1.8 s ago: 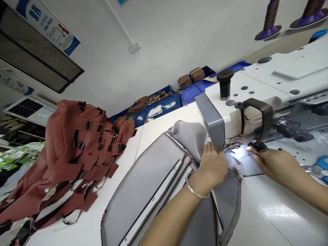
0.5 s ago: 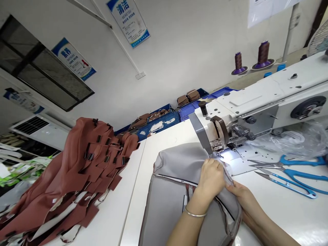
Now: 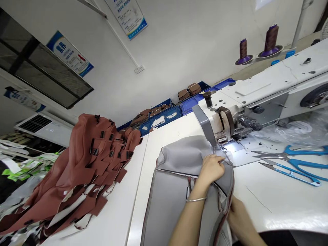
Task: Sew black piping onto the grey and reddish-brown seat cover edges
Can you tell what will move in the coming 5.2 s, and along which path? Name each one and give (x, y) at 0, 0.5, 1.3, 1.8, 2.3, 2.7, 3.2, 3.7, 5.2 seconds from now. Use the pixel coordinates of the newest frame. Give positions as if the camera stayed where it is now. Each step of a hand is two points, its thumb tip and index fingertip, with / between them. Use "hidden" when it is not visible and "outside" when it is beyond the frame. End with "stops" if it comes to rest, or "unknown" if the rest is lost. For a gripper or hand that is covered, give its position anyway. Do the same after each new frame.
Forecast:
grey and reddish-brown seat cover: (187, 195) (192, 197) (193, 197) (190, 194) (193, 195) (194, 195) (195, 193) (196, 191) (194, 183)
left hand: (218, 165)/(225, 161) (233, 173)/(232, 175) (231, 171)/(231, 170) (218, 164)/(225, 160) (231, 170)/(231, 170) (233, 171)/(232, 170) (230, 164)/(230, 162) (228, 161)/(229, 162) (232, 166)/(231, 161)

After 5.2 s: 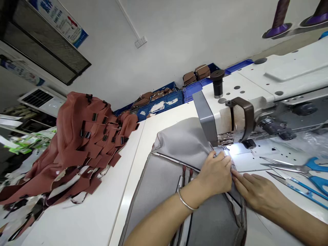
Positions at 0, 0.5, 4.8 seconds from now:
right hand: (242, 184)/(234, 179) (239, 175)/(231, 170) unknown

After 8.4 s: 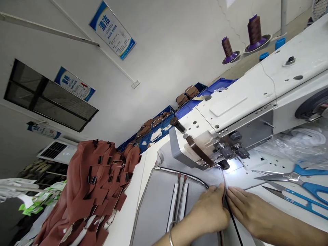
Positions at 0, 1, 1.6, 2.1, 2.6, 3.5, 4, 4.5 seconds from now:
grey and reddish-brown seat cover: (178, 204) (180, 207) (184, 209) (187, 206) (185, 212) (187, 202) (190, 207) (190, 204)
black piping strip: (234, 220) (241, 224) (245, 229) (247, 232) outside (247, 227) (253, 236) (256, 244)
left hand: (225, 213)/(222, 185) (230, 215)/(228, 189) (234, 216)/(230, 189) (233, 200)/(232, 187) (240, 227)/(231, 196) (229, 190)/(229, 183) (236, 207)/(235, 195) (229, 193)/(231, 186)
right hand: (236, 214)/(224, 203) (235, 203)/(226, 195) (238, 208)/(228, 199) (237, 201)/(228, 193) (248, 228)/(235, 218) (237, 203)/(226, 196) (244, 215)/(233, 208) (237, 203)/(227, 196)

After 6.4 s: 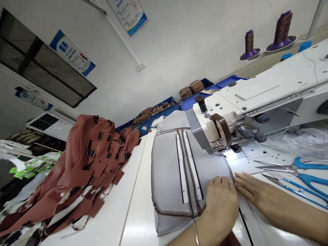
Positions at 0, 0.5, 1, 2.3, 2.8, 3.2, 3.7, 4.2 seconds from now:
grey and reddish-brown seat cover: (189, 174) (189, 173) (188, 165) (187, 161) (184, 159) (181, 156) stops
black piping strip: (244, 223) (243, 224) (238, 209) (241, 204) (247, 226) (247, 226) (245, 215) (238, 194)
left hand: (230, 189)/(229, 183) (231, 191)/(232, 190) (226, 177)/(229, 180) (223, 162)/(226, 164) (215, 173)/(217, 171) (216, 168)/(218, 170) (217, 168)/(221, 162) (223, 166)/(221, 170)
right hand: (253, 196)/(234, 188) (249, 224)/(233, 210) (242, 200)/(224, 188) (235, 182)/(224, 174) (215, 213)/(206, 185) unknown

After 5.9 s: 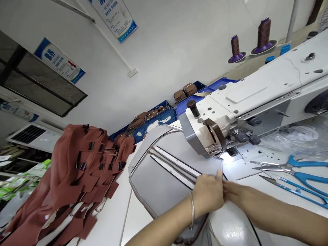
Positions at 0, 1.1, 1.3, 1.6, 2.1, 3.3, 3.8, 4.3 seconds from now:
grey and reddish-brown seat cover: (174, 171) (177, 181) (179, 181) (179, 181) (178, 173) (174, 168) (177, 176) (175, 175)
black piping strip: (254, 230) (239, 213) (247, 229) (247, 232) hidden hidden (247, 241) (237, 214)
left hand: (219, 194)/(219, 170) (233, 178)/(229, 171) (231, 197)/(224, 176) (238, 204)/(230, 179) (228, 179)/(225, 166) (221, 195)/(222, 183) (233, 199)/(231, 184) (228, 185)/(227, 174)
right hand: (233, 200)/(220, 195) (242, 197)/(222, 188) (254, 223)/(238, 216) (252, 236)/(240, 227) (241, 203)/(226, 197) unknown

